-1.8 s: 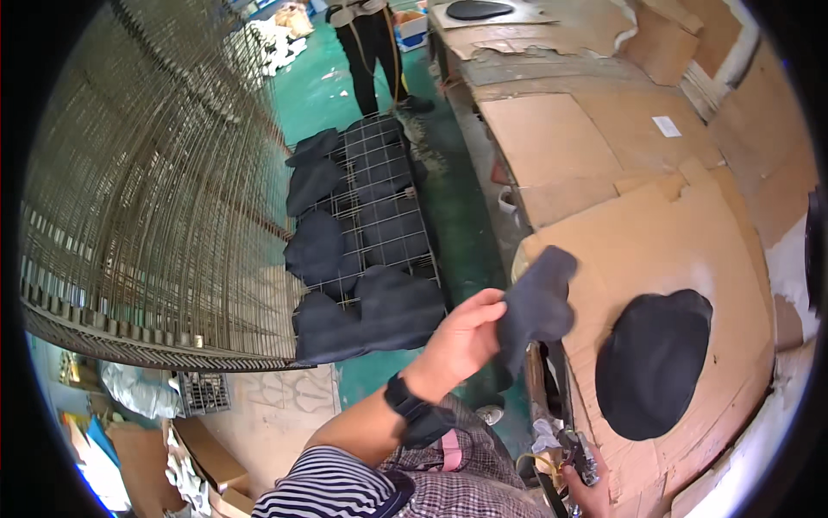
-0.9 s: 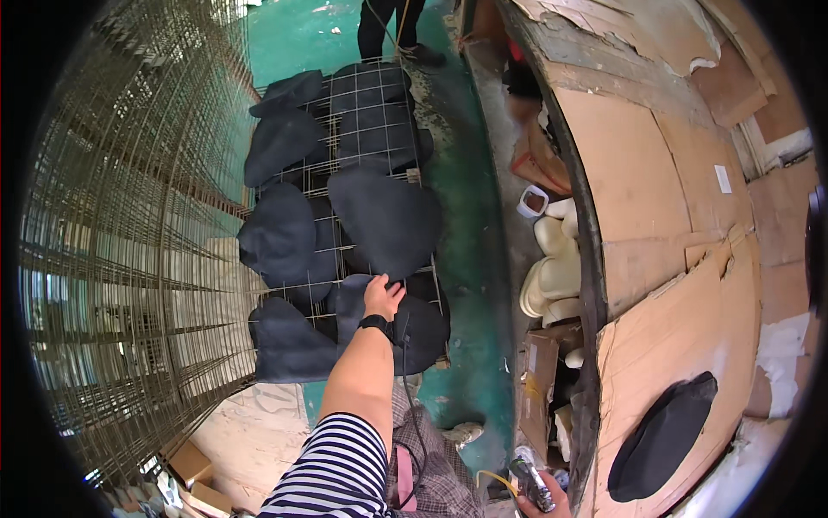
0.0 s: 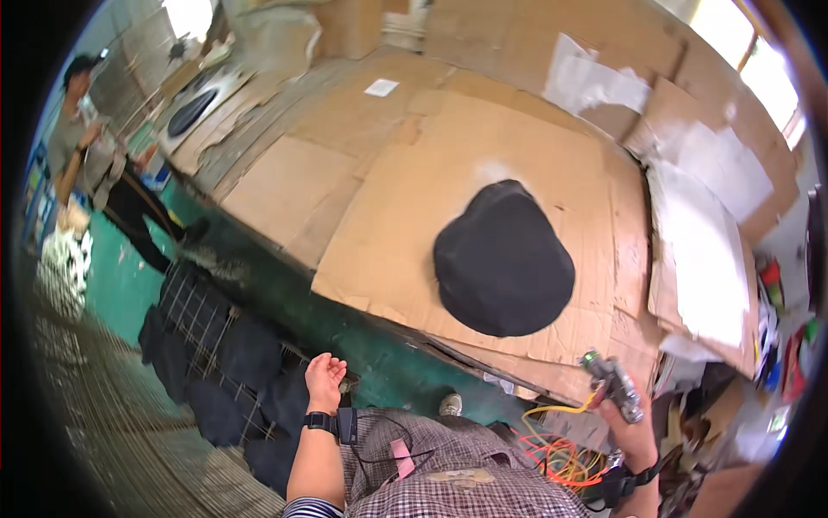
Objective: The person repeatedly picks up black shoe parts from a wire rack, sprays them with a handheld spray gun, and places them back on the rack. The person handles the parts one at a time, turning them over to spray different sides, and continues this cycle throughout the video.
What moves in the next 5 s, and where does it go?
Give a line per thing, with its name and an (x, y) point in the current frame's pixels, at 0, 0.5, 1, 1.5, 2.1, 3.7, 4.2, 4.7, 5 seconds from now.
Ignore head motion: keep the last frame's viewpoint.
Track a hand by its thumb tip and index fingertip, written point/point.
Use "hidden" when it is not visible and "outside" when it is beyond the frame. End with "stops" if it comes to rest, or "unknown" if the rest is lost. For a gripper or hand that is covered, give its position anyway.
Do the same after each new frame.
metal spray gun: (616, 386) (665, 429) (650, 423) (615, 461) (640, 439) (655, 439) (602, 403) (528, 386) (511, 401)
black fabric shoe part: (503, 263) (503, 263) (503, 263) (503, 263) (503, 263) (510, 267) (494, 287) (330, 390) (324, 440)
left hand: (326, 354)/(329, 355) (376, 314)/(376, 314) (384, 303)/(384, 300) (395, 276)/(396, 274) (430, 261)/(428, 252) (453, 260)/(455, 251) (462, 289)/(466, 257) (326, 409)/(307, 379) (307, 436)/(288, 413)
right hand: (600, 405)/(610, 368) (652, 441)/(657, 416) (635, 438)/(641, 407) (599, 477)/(609, 447) (623, 454)/(637, 423) (640, 456)/(645, 433) (591, 424)/(590, 406) (529, 410)/(519, 384) (511, 424)/(498, 397)

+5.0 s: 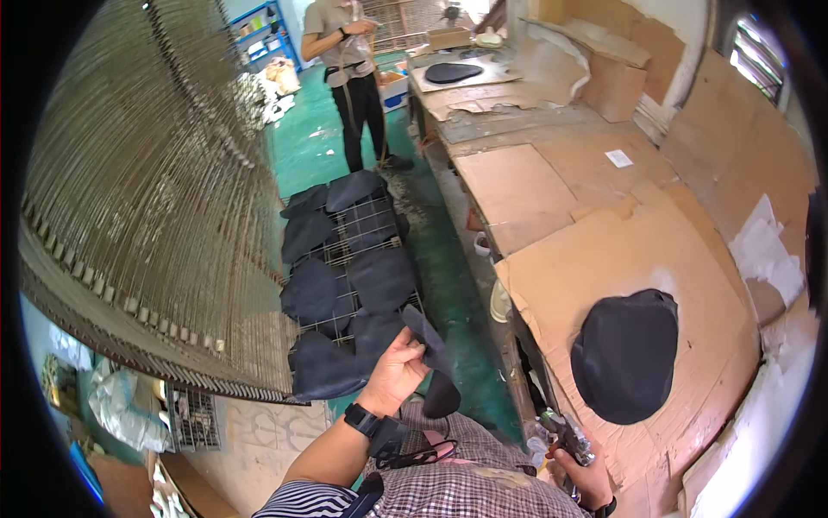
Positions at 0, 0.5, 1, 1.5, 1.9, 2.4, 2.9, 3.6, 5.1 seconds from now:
metal spray gun: (569, 438) (652, 496) outside outside (627, 516) outside outside outside (600, 481)
black fabric shoe part: (432, 359) (519, 336) (581, 350) (556, 328) (547, 309) (536, 304) (538, 298) (536, 300) (464, 297)
left hand: (417, 348)/(419, 323) (455, 309)/(459, 279) (509, 293)/(520, 268) (509, 284)/(522, 257) (505, 270)/(516, 247) (505, 266)/(516, 245) (510, 269)/(523, 249) (504, 262)/(520, 249) (454, 304)/(461, 280)
right hand: (555, 454)/(562, 429) (635, 501)/(652, 484) outside/(643, 510) outside (611, 513)/(628, 502) outside (578, 517)/(604, 505) outside (578, 494)/(582, 484)

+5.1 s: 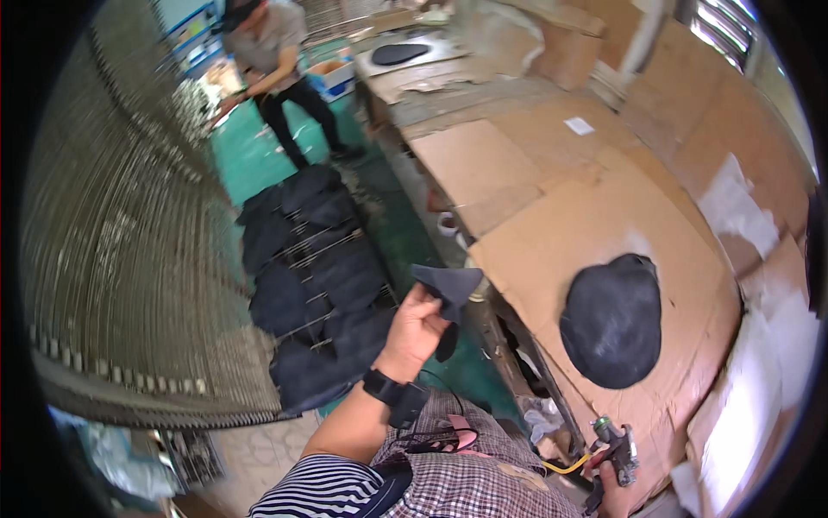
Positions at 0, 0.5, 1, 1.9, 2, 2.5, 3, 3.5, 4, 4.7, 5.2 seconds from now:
metal spray gun: (616, 449) (566, 396) (511, 395) (554, 423) (578, 441) (607, 473) (611, 472) (613, 466) (617, 463) (636, 469) (623, 460)
black fabric shoe part: (448, 293) (394, 336) (316, 326) (300, 365) stops
black fabric shoe part: (612, 322) (612, 322) (612, 322) (612, 322) (612, 322) (612, 322) (612, 322) (612, 322) (609, 318) (630, 306) (528, 254)
left hand: (438, 301)/(440, 273) (375, 336)/(371, 307) (300, 345)/(291, 329) (449, 324)/(450, 320) (496, 309)/(497, 306) (547, 290)/(545, 291) (546, 291)/(546, 289) (571, 287)/(570, 283) (560, 278)/(562, 283) (608, 264)/(612, 258) (490, 234)/(499, 222)
right hand: (598, 466)/(599, 455) (555, 417)/(561, 400) (503, 413)/(501, 381) (539, 443)/(551, 414) (558, 454)/(573, 427) (592, 479)/(610, 464) (597, 478)/(614, 464) (599, 475)/(616, 459) (602, 470)/(620, 454) (623, 475)/(640, 458) (608, 472)/(623, 450)

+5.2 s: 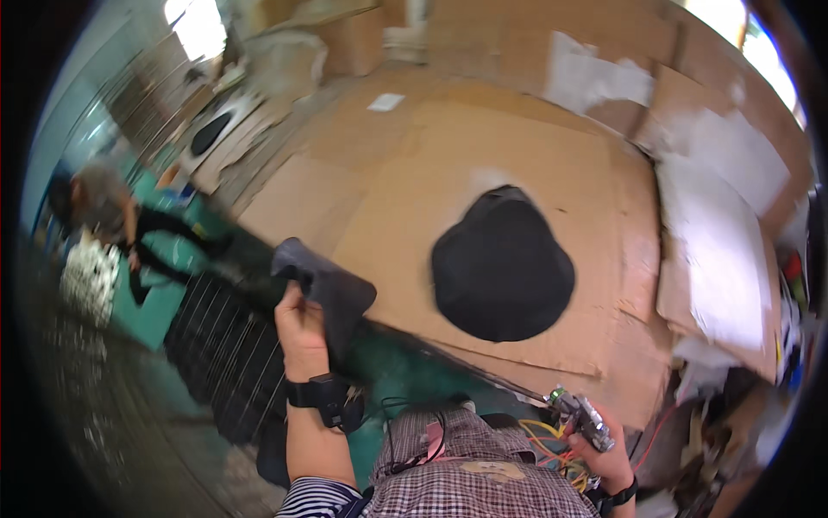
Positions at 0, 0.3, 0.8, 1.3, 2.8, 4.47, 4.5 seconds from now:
metal spray gun: (582, 418) (500, 408) (425, 411) (364, 414) (624, 457) (639, 429) (644, 426)
black fabric shoe part: (329, 287) (295, 350) (270, 374) (199, 404) hidden hidden hidden
left hand: (298, 284)/(302, 266) (278, 375)/(270, 354) (256, 388)/(246, 375) (209, 413)/(201, 411) (348, 343)/(345, 334) (424, 270)/(424, 269) (423, 270)/(423, 268)
right hand: (568, 440)/(578, 407) (491, 430)/(490, 394) (423, 428)/(419, 405) (365, 431)/(358, 403) (602, 466)/(623, 438) (615, 448)/(634, 416) (621, 441)/(641, 409)

